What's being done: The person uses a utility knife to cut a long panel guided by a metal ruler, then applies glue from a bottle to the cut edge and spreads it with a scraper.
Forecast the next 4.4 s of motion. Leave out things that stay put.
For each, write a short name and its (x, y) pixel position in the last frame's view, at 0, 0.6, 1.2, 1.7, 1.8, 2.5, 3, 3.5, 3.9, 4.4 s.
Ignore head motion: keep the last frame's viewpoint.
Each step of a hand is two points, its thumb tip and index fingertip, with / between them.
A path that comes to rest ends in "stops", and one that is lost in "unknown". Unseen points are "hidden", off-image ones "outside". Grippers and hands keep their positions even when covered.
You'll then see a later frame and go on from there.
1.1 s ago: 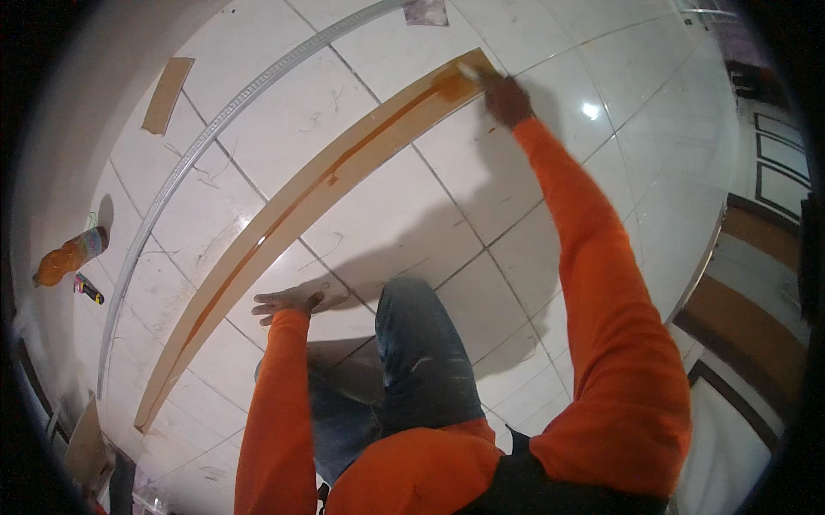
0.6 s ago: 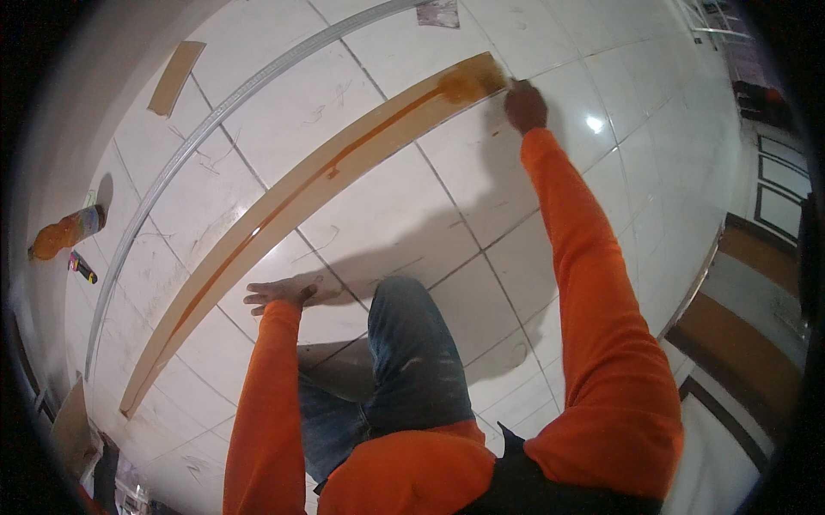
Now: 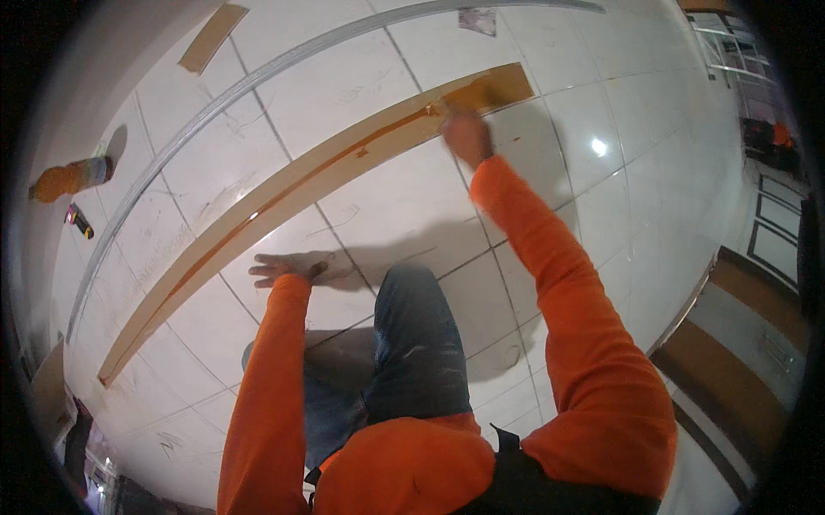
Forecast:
small flat scraper: (446, 108) (504, 64) (436, 103) (372, 138) (410, 110) (362, 138) (338, 154) (314, 154) (266, 220) (314, 161)
left hand: (320, 266)/(259, 257) (325, 260)/(262, 256) (328, 261)/(264, 252) (328, 259)/(262, 253) (329, 259)/(264, 253) (327, 255)/(264, 251) (313, 257)/(271, 248) (247, 326)/(217, 344) (246, 327)/(213, 348) unknown
right hand: (454, 119)/(457, 114) (495, 82)/(503, 81) (445, 121)/(449, 110) (391, 140)/(393, 123) (411, 122)/(418, 115) (391, 148)/(384, 135) (344, 168)/(348, 156) (313, 171)/(327, 163) (289, 224)/(288, 211) (324, 176)/(321, 161)

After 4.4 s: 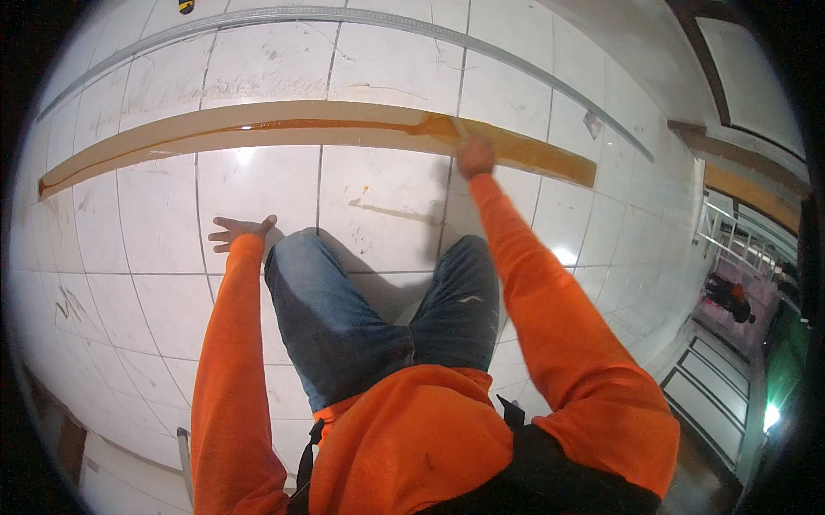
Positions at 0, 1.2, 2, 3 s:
small flat scraper: (459, 129) (455, 121) (335, 97) (337, 107)
right hand: (460, 144)/(462, 132) (438, 133)/(446, 135) (333, 113)/(348, 114) (323, 118)/(340, 116)

